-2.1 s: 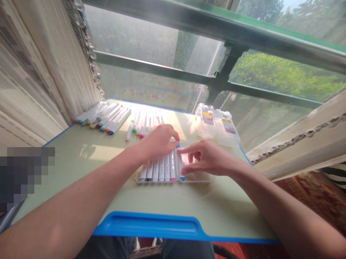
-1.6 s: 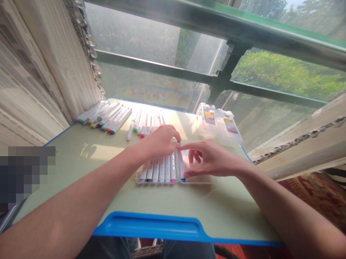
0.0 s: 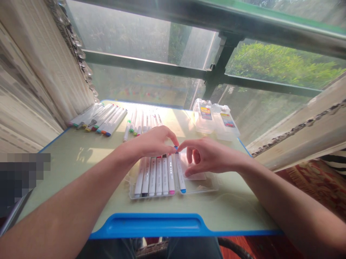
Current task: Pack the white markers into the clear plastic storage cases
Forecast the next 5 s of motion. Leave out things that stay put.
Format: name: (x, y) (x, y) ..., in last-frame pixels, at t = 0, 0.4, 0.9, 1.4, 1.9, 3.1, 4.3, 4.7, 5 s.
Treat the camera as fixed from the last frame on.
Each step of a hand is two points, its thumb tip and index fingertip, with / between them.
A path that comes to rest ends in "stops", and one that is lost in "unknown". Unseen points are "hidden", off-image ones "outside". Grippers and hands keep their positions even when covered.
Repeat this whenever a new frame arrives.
white marker with blue ends: (180, 170) (179, 173) (178, 168) (178, 168) (178, 168) (175, 162) stops
white marker with brown end: hidden hidden hidden hidden hidden hidden hidden (152, 124) (166, 113)
left hand: (174, 151)/(178, 149) (173, 151)/(178, 150) (168, 147)/(178, 144) (170, 145)/(177, 147) (171, 147)/(177, 147) (130, 123)/(130, 119) (142, 121)/(145, 116) (145, 122)/(146, 116) (162, 110)/(165, 122)
right hand: (186, 176)/(178, 156) (186, 178)/(176, 158) (185, 176)/(174, 155) (186, 175)/(174, 156) (185, 175)/(174, 153) (188, 137)/(186, 142) (155, 136)/(146, 109) (153, 136)/(142, 107) (163, 136)/(161, 89)

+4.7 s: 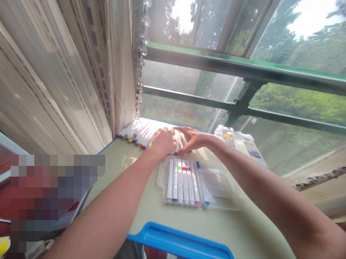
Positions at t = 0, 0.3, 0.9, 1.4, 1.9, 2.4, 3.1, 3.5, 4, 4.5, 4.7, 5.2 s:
white marker with brown end: (179, 142) (198, 137) (219, 148) (253, 92) (220, 150) (214, 154) (214, 160) (216, 165) (216, 168) (217, 170) stops
left hand: (174, 140)/(174, 135) (193, 134)/(194, 143) (226, 142)/(223, 149) (265, 84)/(254, 94) (233, 147)/(221, 145) (216, 139)/(213, 138) (219, 141)/(216, 139) (221, 144)/(218, 142) (221, 147)/(219, 146) (220, 147)/(218, 149) stops
right hand: (179, 154)/(172, 127) (194, 156)/(196, 117) (215, 173)/(229, 138) (223, 160)/(229, 136) (221, 163)/(224, 158) (216, 168)/(222, 158) (220, 160)/(216, 164) (222, 160)/(219, 171) (221, 164)/(219, 172) stops

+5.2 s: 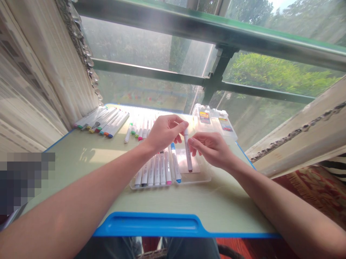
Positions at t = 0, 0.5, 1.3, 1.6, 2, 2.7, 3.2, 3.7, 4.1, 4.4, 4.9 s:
white marker with brown end: (188, 151) (188, 150) (189, 145) (190, 146) (185, 152) (181, 163) (180, 164) (181, 164) (180, 164) (181, 164) (182, 169)
left hand: (190, 125)/(187, 130) (188, 125)/(187, 129) (188, 121)/(186, 127) (188, 124)/(186, 125) (185, 129)/(183, 131) (180, 140)/(178, 144) (176, 142)/(179, 145) (171, 142)/(177, 146) (172, 143)/(176, 146) stops
right hand: (188, 142)/(191, 153) (187, 143)/(192, 153) (184, 150)/(188, 142) (184, 148)/(187, 141) (184, 148)/(183, 135) (182, 157)/(179, 141) (184, 162)/(180, 151) (189, 152)/(184, 152) (184, 171)/(178, 150) (186, 179)/(176, 154) (183, 170)/(177, 152)

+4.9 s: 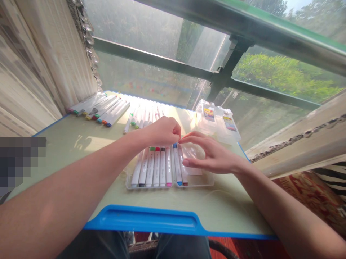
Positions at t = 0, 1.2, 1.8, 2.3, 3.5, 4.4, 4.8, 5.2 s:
left hand: (174, 139)/(177, 144) (175, 139)/(179, 140) (173, 139)/(179, 140) (173, 140)/(180, 140) (173, 131)/(179, 133) (157, 113)/(156, 114) (162, 125)/(157, 123) (165, 131)/(161, 126)
right hand: (184, 166)/(178, 147) (181, 156)/(175, 145) (182, 154)/(178, 146) (182, 154)/(178, 147) (187, 146)/(183, 138) (192, 136)/(188, 135) stops

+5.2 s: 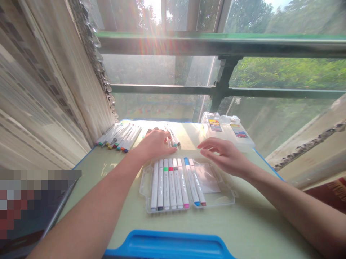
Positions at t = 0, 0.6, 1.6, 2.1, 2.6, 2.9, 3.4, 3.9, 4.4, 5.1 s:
white marker with purple band: hidden (169, 140) (189, 132) (203, 148) (199, 141) (202, 142) (201, 144) (203, 141) (207, 140) (207, 153)
left hand: (176, 149)/(171, 143) (171, 146)/(172, 143) (183, 138)/(182, 132) (192, 150)/(190, 144) (191, 147)/(189, 142) (192, 150)/(193, 147) (189, 156)/(196, 148) (189, 159)/(197, 148) (198, 161)/(201, 155) (196, 137)/(197, 131)
right hand: (201, 151)/(198, 151) (201, 151)/(198, 152) (202, 146)/(199, 149) (210, 133)/(207, 136) (209, 134)/(209, 139) (213, 133)/(210, 137) (216, 130)/(212, 133) (210, 136)/(208, 132) (206, 144)/(201, 140) (205, 157)/(200, 161)

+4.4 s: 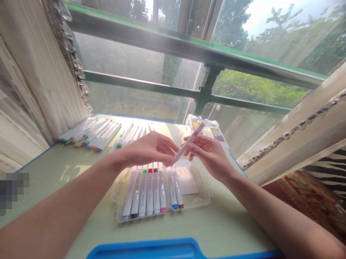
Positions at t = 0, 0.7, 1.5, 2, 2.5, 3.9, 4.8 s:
white marker with purple band: (189, 142) (187, 156) (182, 154) (182, 159) (184, 164) (182, 163) (183, 177)
left hand: (178, 163)/(182, 157) (178, 138)/(179, 132) (178, 142)/(179, 132) (177, 138)/(176, 136) (179, 142)/(175, 143) (181, 141)/(178, 139) (170, 154)/(180, 154)
right hand: (187, 146)/(183, 142) (185, 160)/(180, 163) (179, 166)/(182, 162) (178, 163)/(178, 158) (178, 160)/(171, 155) (177, 165)/(177, 159) (178, 167)/(194, 177)

